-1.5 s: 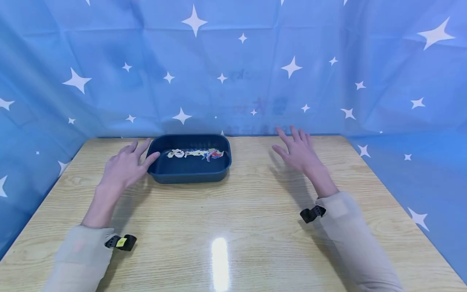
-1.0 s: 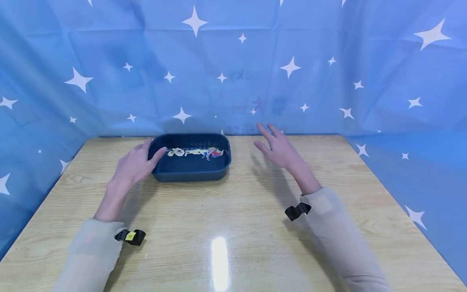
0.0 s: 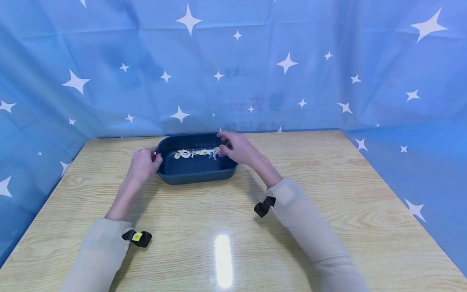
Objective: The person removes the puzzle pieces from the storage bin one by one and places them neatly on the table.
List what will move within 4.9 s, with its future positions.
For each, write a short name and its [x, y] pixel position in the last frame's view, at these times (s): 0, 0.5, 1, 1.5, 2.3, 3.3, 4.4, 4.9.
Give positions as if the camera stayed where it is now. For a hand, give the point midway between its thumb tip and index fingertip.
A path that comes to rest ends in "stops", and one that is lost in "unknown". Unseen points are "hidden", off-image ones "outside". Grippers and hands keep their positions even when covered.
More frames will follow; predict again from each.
small light green puzzle piece: hidden hidden hidden hidden hidden [225, 141] [250, 151] hidden
right hand: [224, 140] [221, 148] [223, 155] [222, 158] [220, 160] [229, 143] [255, 152] [255, 146]

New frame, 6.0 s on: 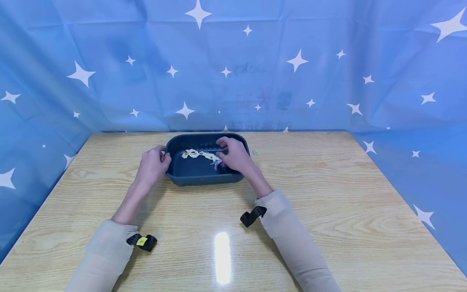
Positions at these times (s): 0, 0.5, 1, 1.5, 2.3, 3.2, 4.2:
long pink-purple puzzle piece: [216, 166] [216, 166] [216, 164] [214, 159] [216, 149] [253, 133] [266, 150]
right hand: [222, 148] [224, 158] [224, 162] [223, 160] [224, 147] [263, 138] [276, 153]

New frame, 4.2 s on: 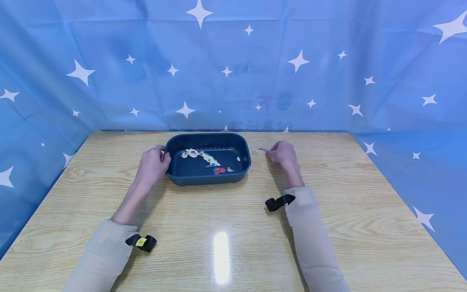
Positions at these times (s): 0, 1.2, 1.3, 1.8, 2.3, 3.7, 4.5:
red and blue puzzle piece: [220, 170] [220, 170] [220, 170] [219, 170] [217, 170] [212, 159] [247, 137]
right hand: [276, 154] [225, 144] [220, 149] [222, 161] [226, 167] [222, 160] [258, 140]

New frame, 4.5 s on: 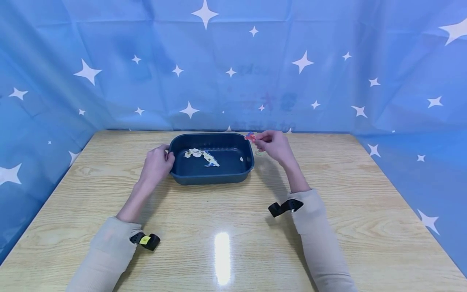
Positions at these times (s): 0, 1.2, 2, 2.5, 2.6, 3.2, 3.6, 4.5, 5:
red and blue puzzle piece: [251, 137] [280, 152] stops
tiny cream puzzle piece: [242, 159] [242, 159] [242, 159] hidden hidden hidden hidden [221, 163] [219, 157]
right hand: [261, 141] [291, 151] [255, 141] [240, 158] [241, 158] [237, 158] [232, 161] [227, 163] [226, 158]

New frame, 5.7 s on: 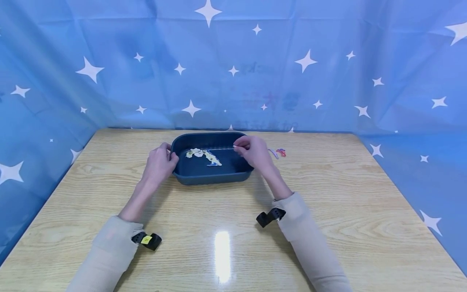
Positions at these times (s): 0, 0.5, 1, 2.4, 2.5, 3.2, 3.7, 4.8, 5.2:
tiny cream puzzle piece: [235, 147] [262, 143] [291, 152] hidden hidden hidden [289, 156] stops
small pale green puzzle piece: [235, 173] [235, 173] [235, 173] [235, 173] [235, 173] hidden hidden [249, 145] [277, 150]
right hand: [240, 147] [268, 143] [297, 151] [255, 147] [245, 152] [239, 168] [240, 170] [254, 143] [284, 145]

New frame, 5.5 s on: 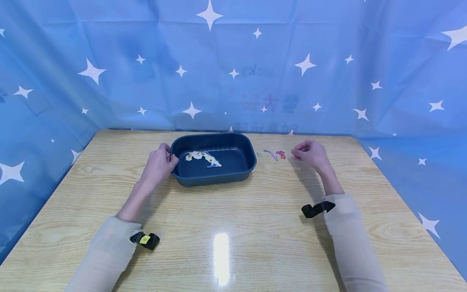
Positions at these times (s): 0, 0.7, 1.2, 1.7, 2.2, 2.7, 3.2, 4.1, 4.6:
large cream and blue puzzle piece: [212, 160] [212, 160] [212, 160] [212, 160] [212, 160] [210, 159] [208, 156] [232, 134] [264, 141]
right hand: [299, 151] [306, 154] [294, 143] [260, 138] [233, 148] [220, 156] [220, 160] [243, 141] [274, 148]

